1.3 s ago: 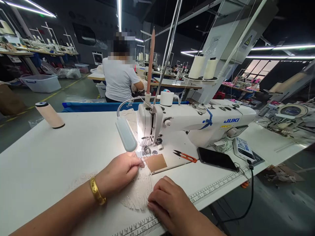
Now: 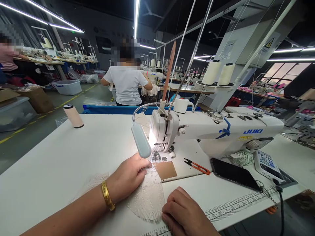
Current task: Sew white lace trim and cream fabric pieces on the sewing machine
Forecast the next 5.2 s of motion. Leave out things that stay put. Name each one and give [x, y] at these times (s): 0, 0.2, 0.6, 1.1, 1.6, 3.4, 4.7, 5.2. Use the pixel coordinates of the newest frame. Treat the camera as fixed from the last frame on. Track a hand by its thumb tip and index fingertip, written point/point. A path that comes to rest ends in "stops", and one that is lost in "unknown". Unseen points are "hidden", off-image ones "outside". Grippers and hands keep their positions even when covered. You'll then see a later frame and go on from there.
cream lace piece: [147, 195] [147, 195] [152, 196] [154, 197] [156, 198] [149, 179] [151, 175] [152, 172]
left hand: [143, 169]/[152, 171] [146, 168]/[149, 175] [146, 171]/[149, 178] [149, 173]/[155, 178] [152, 175]/[159, 175] [147, 166]/[146, 174] unknown
right hand: [164, 212]/[166, 219] [164, 211]/[167, 218] [163, 212]/[166, 218] [166, 211]/[168, 219] [168, 194]/[160, 184] [160, 176]/[153, 176] [162, 177]/[157, 182] [163, 178]/[157, 182]

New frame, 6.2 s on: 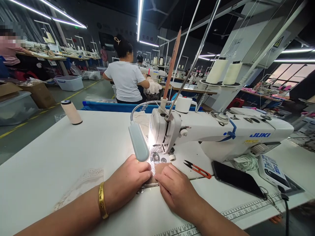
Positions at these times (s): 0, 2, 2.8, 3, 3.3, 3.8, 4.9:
cream lace piece: [152, 170] hidden [131, 147] stops
stack of cream lace pieces: [83, 184] [83, 184] [66, 229] [64, 229] [109, 227] [115, 221] [118, 229]
right hand: [164, 180]/[158, 186] [164, 171]/[158, 164] [156, 187]/[150, 183] [134, 201]/[128, 193] [126, 197]/[125, 178] [132, 181]/[129, 183] [133, 183]/[131, 175]

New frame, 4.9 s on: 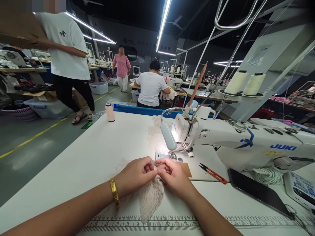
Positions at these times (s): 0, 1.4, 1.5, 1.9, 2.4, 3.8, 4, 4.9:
cream lace piece: hidden hidden hidden [136, 184] [19, 122] [173, 180] [174, 185] [166, 187]
stack of cream lace pieces: [152, 193] [145, 199] [145, 199] [137, 203] [129, 161] stops
left hand: [156, 172]/[151, 174] [143, 183]/[145, 184] [142, 181]/[144, 185] [131, 165]/[129, 167] [3, 118]/[6, 113] [175, 159]/[167, 169] [176, 159]/[167, 168] [169, 168]/[169, 175]
right hand: [157, 169]/[155, 164] [155, 168]/[153, 159] [155, 170]/[153, 159] [151, 183]/[144, 164] [141, 178]/[129, 173] [182, 170]/[177, 164] [180, 171]/[177, 160] [176, 205]/[175, 207]

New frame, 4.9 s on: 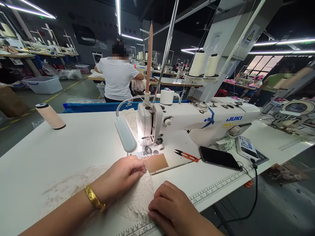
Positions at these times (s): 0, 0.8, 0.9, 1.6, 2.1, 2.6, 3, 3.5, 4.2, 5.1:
cream lace piece: [139, 195] [140, 197] [139, 198] [140, 199] [144, 200] [145, 191] [142, 179] [143, 178] [142, 178] [143, 173]
left hand: [141, 171]/[143, 178] [136, 169]/[135, 171] [134, 169]/[135, 171] [133, 172]/[136, 175] [141, 172]/[139, 183] [142, 171]/[145, 176] [141, 164]/[143, 160] [140, 163]/[143, 158] [140, 162]/[143, 161] [137, 170]/[139, 178]
right hand: [152, 211]/[151, 213] [151, 217]/[154, 218] [151, 215]/[153, 217] [150, 178]/[144, 173] [156, 178]/[148, 176] [158, 179]/[151, 181] [156, 170]/[151, 173] [155, 168]/[147, 171] [155, 168]/[151, 174] [154, 175]/[151, 182]

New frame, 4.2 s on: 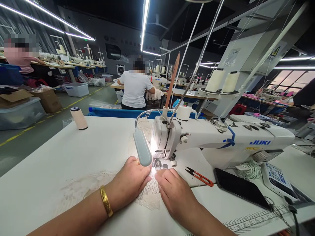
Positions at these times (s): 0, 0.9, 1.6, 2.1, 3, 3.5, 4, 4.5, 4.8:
cream lace piece: [150, 191] [152, 187] [153, 183] [152, 181] [153, 174] [152, 172] [135, 153] [134, 151] [134, 150]
left hand: [150, 173]/[153, 172] [147, 182]/[148, 192] [148, 179]/[144, 191] [148, 177]/[145, 188] [148, 177]/[146, 188] [149, 180]/[147, 191] [147, 175]/[147, 184] [149, 169]/[146, 178] [148, 164]/[149, 170]
right hand: [165, 183]/[159, 189] [163, 191]/[160, 199] [164, 187]/[160, 194] [163, 186]/[158, 191] [164, 186]/[159, 193] [164, 187]/[160, 194] [162, 181]/[153, 179] [166, 174]/[160, 162] [166, 177]/[160, 166]

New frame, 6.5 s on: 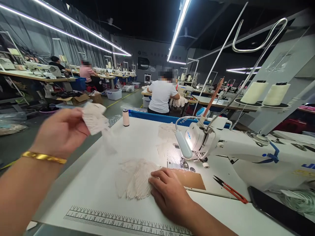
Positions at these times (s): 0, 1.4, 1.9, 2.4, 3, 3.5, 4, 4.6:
cream lace piece: [97, 122] [196, 194] [192, 186] [178, 188] [177, 189] [180, 190] [179, 193] [176, 192]
left hand: [88, 112]/[91, 112] [185, 181]/[177, 180] [184, 174]/[179, 176] [180, 171]/[181, 166] [177, 170]/[182, 177] [179, 173]/[186, 179] [179, 173]/[185, 182] [174, 169]/[176, 166]
right hand: [154, 188]/[147, 184] [208, 177]/[211, 182] [201, 171]/[202, 177] [195, 204]/[192, 199] [183, 209]/[183, 213] [192, 209]/[193, 214] [189, 211]/[190, 215] [189, 185]/[183, 176]

